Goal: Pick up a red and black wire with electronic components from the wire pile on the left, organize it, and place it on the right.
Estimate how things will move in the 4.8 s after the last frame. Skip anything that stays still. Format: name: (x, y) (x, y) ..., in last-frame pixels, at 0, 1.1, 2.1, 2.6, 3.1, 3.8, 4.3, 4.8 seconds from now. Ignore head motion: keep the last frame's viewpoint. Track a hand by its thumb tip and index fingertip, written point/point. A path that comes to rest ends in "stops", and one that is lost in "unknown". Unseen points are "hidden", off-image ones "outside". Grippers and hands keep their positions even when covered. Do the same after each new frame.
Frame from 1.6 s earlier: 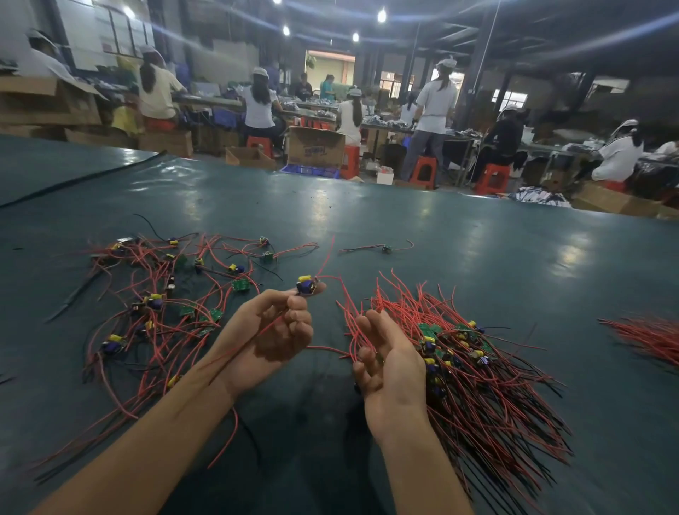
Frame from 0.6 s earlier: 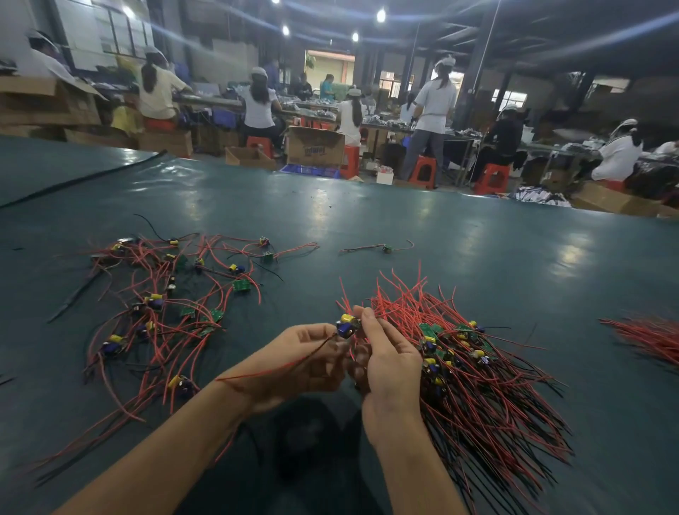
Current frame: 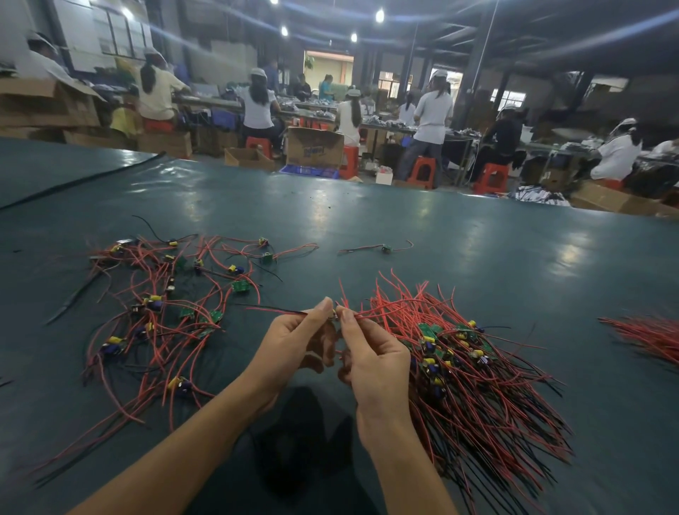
red and black wire with small circuit board: (336, 311) (337, 317) (329, 306) (306, 319) (333, 309) (326, 314) (332, 315) (296, 287)
left hand: (332, 301)/(336, 343) (345, 304)/(326, 356) (325, 294)/(336, 323) (326, 297)/(311, 327) (329, 321)/(333, 336) (333, 301)/(319, 351) (335, 306)/(317, 355) (288, 269)/(294, 319)
right hand: (339, 312)/(327, 311) (393, 306)/(388, 312) (414, 299)/(404, 292) (346, 304)/(321, 333) (346, 309)/(334, 320) (400, 303)/(390, 310) (428, 305)/(412, 311) (412, 296)/(394, 312)

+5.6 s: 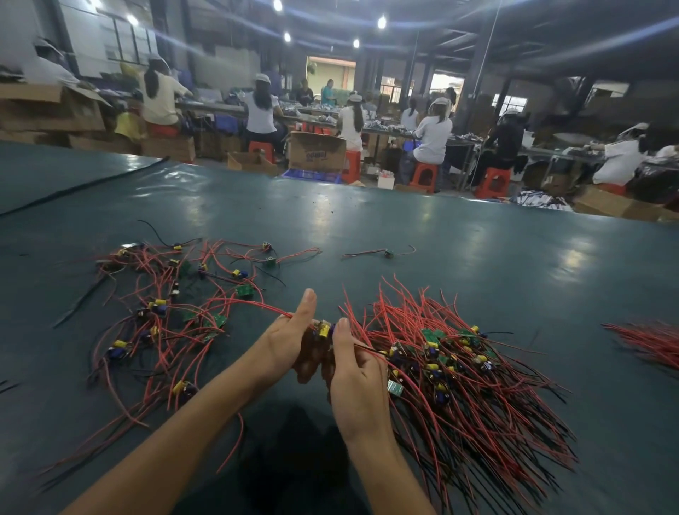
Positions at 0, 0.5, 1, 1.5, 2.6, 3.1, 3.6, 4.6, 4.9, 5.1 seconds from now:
red and black wire with small circuit board: (325, 330) (428, 338) (427, 335) (452, 354) stops
red and black wire with small circuit board: (220, 321) (237, 313) (253, 306) (269, 300) (335, 323) (346, 335) (337, 331) (316, 308) (293, 294) (310, 326)
left hand: (312, 288)/(319, 364) (277, 304)/(267, 308) (230, 323)/(238, 304) (292, 294)/(287, 272) (331, 309)/(344, 334) (345, 319)/(343, 351) (348, 318)/(340, 347) (323, 298)/(326, 322) (295, 276)/(306, 307) (321, 303)/(326, 338)
right hand: (344, 314)/(310, 370) (411, 327)/(402, 318) (437, 323)/(416, 332) (398, 311)/(381, 319) (346, 320)/(336, 329) (359, 320)/(351, 328) (429, 309)/(421, 314) (401, 304)/(388, 300) (351, 324)/(348, 313) (340, 319)/(320, 340)

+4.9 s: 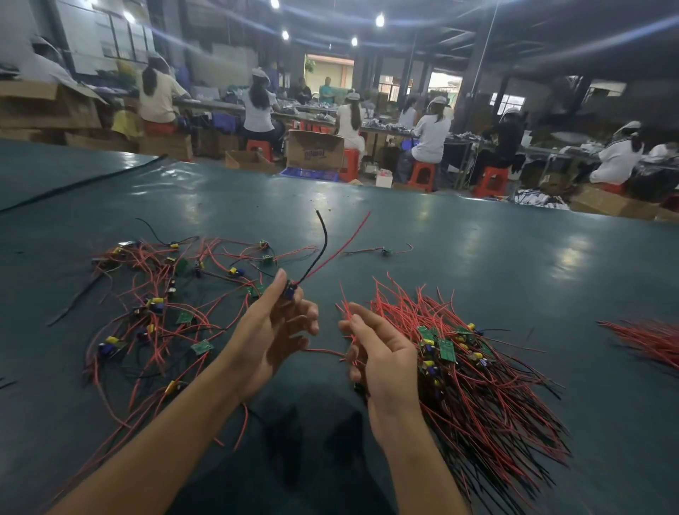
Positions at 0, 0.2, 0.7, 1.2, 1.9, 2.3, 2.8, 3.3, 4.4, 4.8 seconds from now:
red and black wire with small circuit board: (289, 290) (306, 322) (334, 325) (342, 314) (324, 319) (314, 310) (320, 320) (316, 312) (375, 348) hidden
left hand: (291, 273)/(302, 304) (318, 299)/(322, 334) (334, 311)/(337, 344) (328, 307)/(342, 306) (334, 308)/(330, 349) (329, 298)/(323, 339) (337, 310)/(330, 354) (336, 305)/(323, 334) (241, 328)/(230, 314) (253, 337)/(260, 315)
right hand: (348, 320)/(344, 309) (336, 316)/(317, 336) (338, 319)/(329, 323) (350, 315)/(345, 319) (342, 313)/(334, 319) (400, 307)/(392, 307) (363, 307)/(342, 314) (348, 304)/(331, 319) (352, 327)/(359, 311) (337, 328)/(337, 317)

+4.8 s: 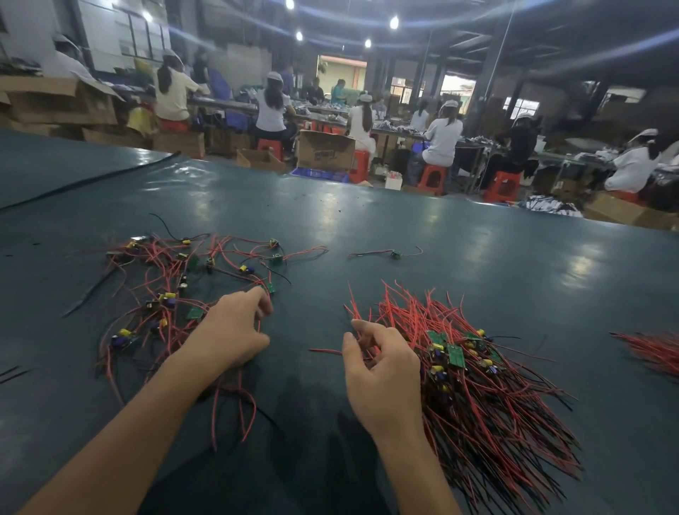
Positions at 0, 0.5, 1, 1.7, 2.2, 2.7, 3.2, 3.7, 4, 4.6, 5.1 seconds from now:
red and black wire with small circuit board: hidden (327, 339) (365, 314) (333, 319) (331, 319) (331, 319) (310, 286) (282, 284) (326, 339) (341, 322) (329, 320)
left hand: (262, 335)/(270, 313) (332, 330)/(329, 294) (343, 355)/(340, 344) (339, 297)/(332, 347) (339, 299)/(334, 343) (339, 298)/(326, 346) (319, 280)/(329, 304) (293, 269)/(285, 296) (339, 319)/(340, 349) (342, 303)/(344, 333) (325, 305)/(331, 331)
right hand: (347, 330)/(347, 318) (341, 318)/(327, 334) (377, 313)/(369, 319) (369, 310)/(359, 318) (368, 307)/(353, 324) (419, 312)/(405, 314) (415, 306)/(401, 304) (354, 317)/(342, 319) (333, 318)/(320, 328) (365, 313)/(352, 326) (368, 314)/(362, 328)

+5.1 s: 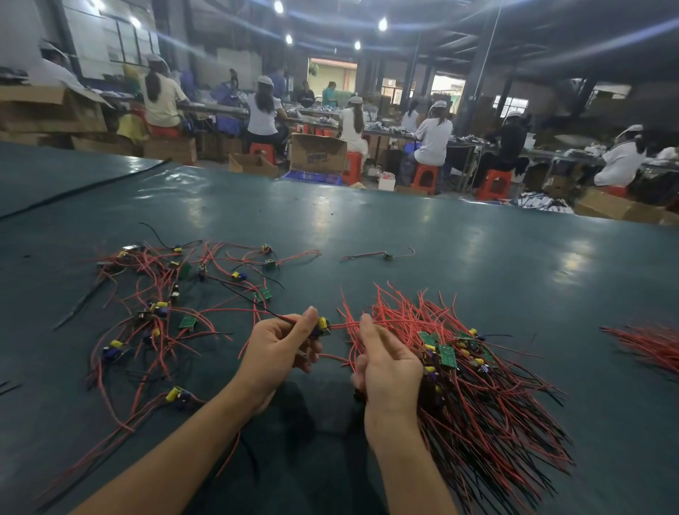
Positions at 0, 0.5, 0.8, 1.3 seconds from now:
left hand: (316, 311)/(323, 337) (322, 317)/(330, 344) (319, 314)/(330, 337) (313, 300)/(329, 322)
right hand: (359, 319)/(353, 333) (337, 319)/(322, 340) (353, 315)/(338, 334) (356, 307)/(340, 325)

